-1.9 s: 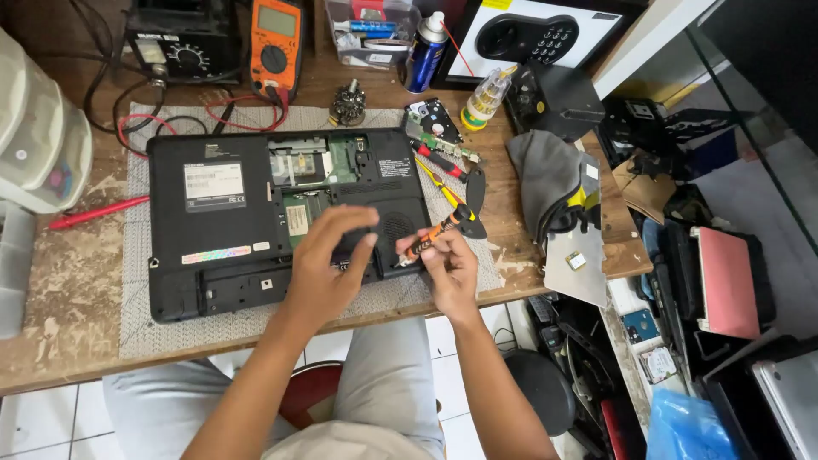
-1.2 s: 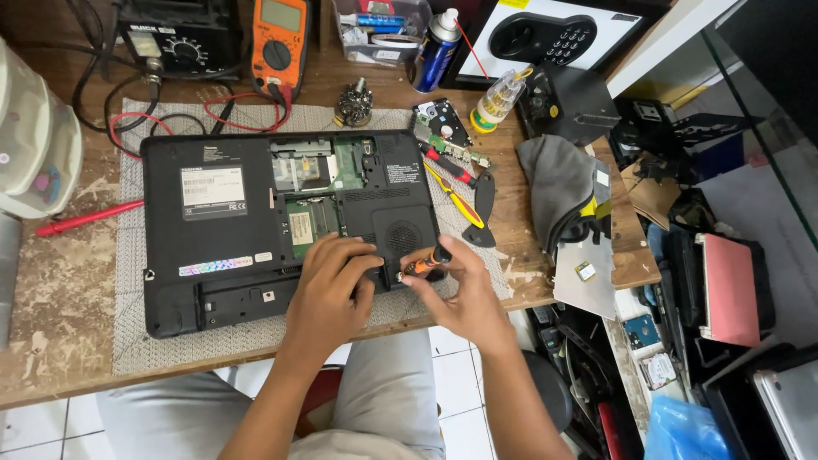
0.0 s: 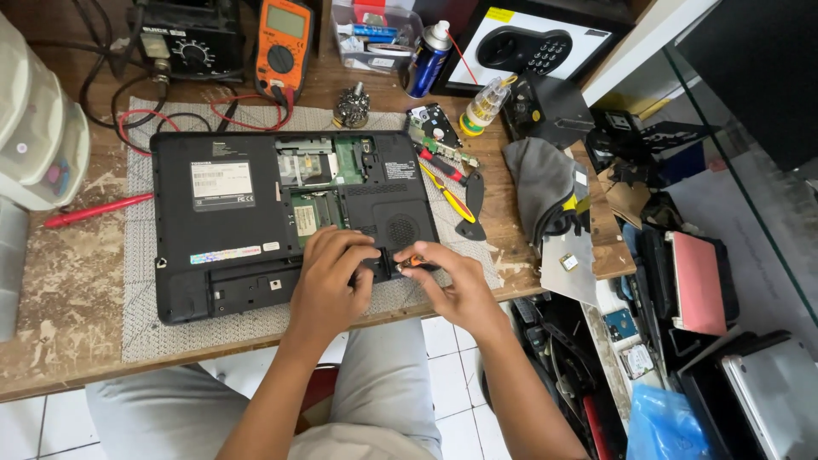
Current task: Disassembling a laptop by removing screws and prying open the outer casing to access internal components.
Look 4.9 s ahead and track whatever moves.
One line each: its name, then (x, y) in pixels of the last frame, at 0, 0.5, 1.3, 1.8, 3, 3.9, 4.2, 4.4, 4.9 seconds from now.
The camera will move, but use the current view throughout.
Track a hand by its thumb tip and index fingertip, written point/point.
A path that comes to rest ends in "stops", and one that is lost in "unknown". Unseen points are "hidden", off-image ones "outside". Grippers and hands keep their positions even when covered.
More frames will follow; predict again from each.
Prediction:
black laptop: (294, 221) (294, 221) (294, 221) (294, 221) (287, 223) (242, 195) stops
orange and black precision screwdriver: (415, 262) (424, 242) (421, 254) (414, 256) (451, 225) (453, 231) (446, 237) (446, 237) (440, 246)
left hand: (358, 260)/(377, 259) (358, 261)/(376, 260) (361, 259)/(378, 262) (359, 256)/(372, 253) (346, 175)/(311, 176) (313, 149)/(276, 159) (308, 144)/(275, 159) stops
right hand: (406, 276)/(410, 239) (411, 260)/(434, 211) (402, 265)/(430, 227) (404, 272)/(403, 229) (458, 218)/(479, 205) (448, 227)/(471, 210) (439, 237)/(464, 220) (439, 237)/(464, 224) (423, 247)/(451, 238)

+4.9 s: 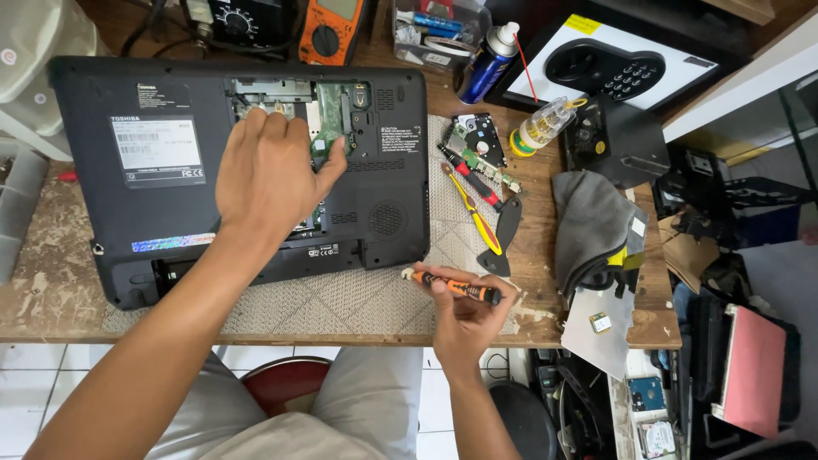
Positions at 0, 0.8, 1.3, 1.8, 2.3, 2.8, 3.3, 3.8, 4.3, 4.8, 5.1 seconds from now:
orange and black precision screwdriver: (454, 285) (391, 278) (387, 275) (383, 271) (382, 273) (387, 271) (385, 273) (385, 270) (384, 273) hidden hidden
left hand: (333, 143)/(297, 152) (340, 142)/(300, 149) (339, 143)/(300, 151) (338, 143)/(301, 154) (337, 144)/(300, 154) (361, 184)/(297, 172) (369, 177)/(322, 143) (363, 179)/(314, 146) (362, 176)/(317, 141) stops
right hand: (435, 281)/(469, 279) (367, 274)/(384, 275) (386, 272)/(397, 274) (383, 271)/(403, 269) (381, 278)/(397, 277) (389, 274)/(407, 276) (394, 278)/(407, 283) (389, 273)/(408, 277) (385, 276)/(403, 277) (389, 283)/(390, 280) (382, 279)/(406, 284)

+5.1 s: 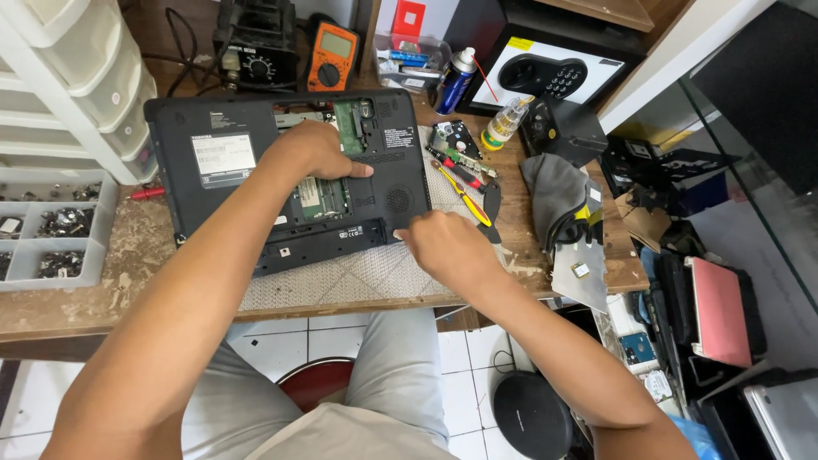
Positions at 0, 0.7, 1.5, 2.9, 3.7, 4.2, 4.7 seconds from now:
black laptop: (294, 183) (293, 181) (293, 183) (292, 182) (294, 184) (307, 199) (308, 198)
orange and black precision screwdriver: hidden hidden (408, 234) (408, 232) (410, 236) (454, 223) (471, 230)
left hand: (373, 170)/(330, 148) (373, 172)/(330, 150) (376, 162)/(329, 146) (386, 162)/(328, 139) (387, 166)/(329, 145) (393, 176)/(339, 163) (383, 172)/(343, 152)
right hand: (406, 236)/(424, 241) (412, 236)/(411, 240) (409, 231)/(428, 239) (416, 235)/(424, 237) (406, 242)/(425, 239) (451, 233)/(449, 223) (464, 237)/(472, 225)

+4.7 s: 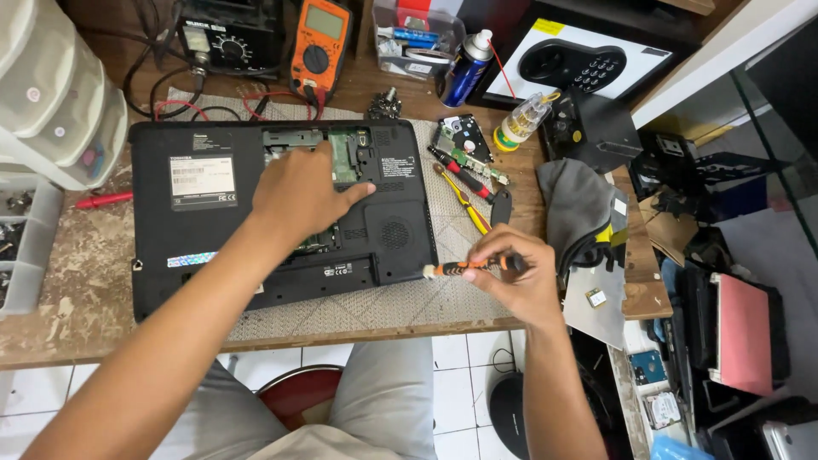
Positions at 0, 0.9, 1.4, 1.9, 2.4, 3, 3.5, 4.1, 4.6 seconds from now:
orange and black precision screwdriver: (470, 266) (412, 268) (409, 267) (412, 268) (419, 270) (413, 277) (402, 266) (410, 269) (400, 271)
left hand: (371, 189)/(326, 161) (371, 278)/(367, 263) (369, 278)/(364, 270) (369, 281)/(373, 266) (417, 281)/(424, 285) (429, 288)/(437, 278) (421, 269)/(418, 269) (427, 265)/(436, 256) (421, 268)/(411, 273)
right hand: (462, 273)/(472, 261) (399, 278)/(390, 246) (404, 276)/(412, 247) (402, 283)/(424, 248) (403, 275)/(425, 242) (400, 281)/(403, 272) (389, 283)/(397, 282) (402, 268)/(409, 270) (394, 278)/(401, 267)

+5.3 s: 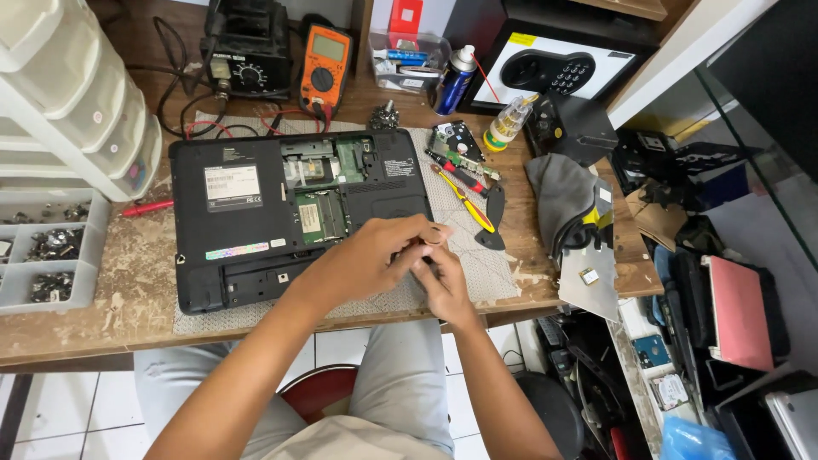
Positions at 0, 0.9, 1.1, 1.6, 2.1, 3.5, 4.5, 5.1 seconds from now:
orange and black precision screwdriver: (414, 248) (413, 250) (413, 252) (413, 248) (442, 230) (414, 258) (416, 255) (423, 255)
left hand: (430, 250)/(438, 245) (433, 253)/(437, 249) (431, 255)/(419, 254) (428, 249)/(417, 250) (374, 227)/(385, 214) (361, 248)/(363, 246) (361, 252)/(365, 248) (413, 256)/(437, 246)
right hand: (416, 258)/(405, 259) (417, 259)/(406, 267) (409, 267)/(406, 257) (402, 264)/(401, 263) (424, 250)/(420, 238) (402, 270)/(417, 238) (410, 269)/(420, 231) (414, 270)/(423, 217)

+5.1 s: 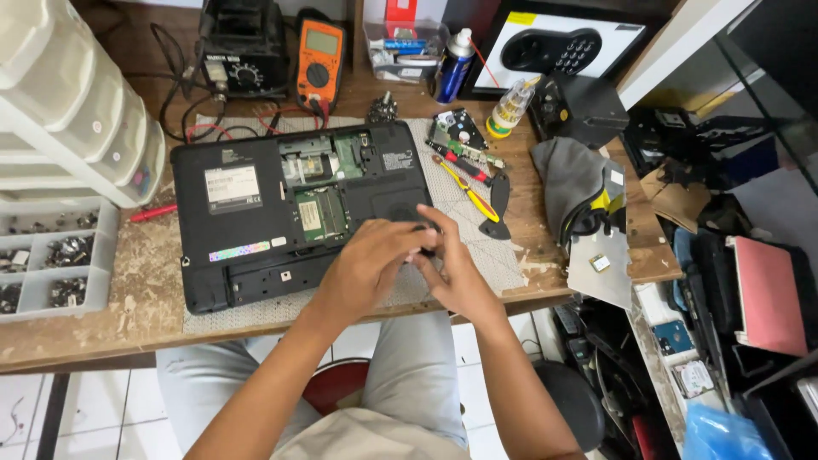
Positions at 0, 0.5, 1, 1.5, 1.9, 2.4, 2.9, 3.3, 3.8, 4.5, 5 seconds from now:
orange and black precision screwdriver: (421, 245) (417, 247) (421, 249) (411, 251) (412, 247) (423, 237) (448, 229) (447, 228) (461, 219) (524, 216) (524, 216)
left hand: (409, 247)/(432, 236) (433, 252)/(449, 241) (434, 255)/(436, 259) (422, 251)/(435, 247) (428, 254)/(424, 250) (406, 244)/(412, 215) (378, 265)/(389, 260) (377, 262)/(389, 261) (401, 261)/(412, 260) (501, 238)/(500, 230) (504, 246)/(521, 239)
right hand: (414, 261)/(419, 207) (425, 246)/(408, 240) (422, 254)/(420, 265) (417, 249)/(407, 256) (410, 253)/(408, 260) (409, 250)/(411, 244) (436, 239)/(442, 224) (433, 242)/(437, 226) (455, 234)/(464, 211) (516, 228)/(527, 217) (522, 234)/(527, 221)

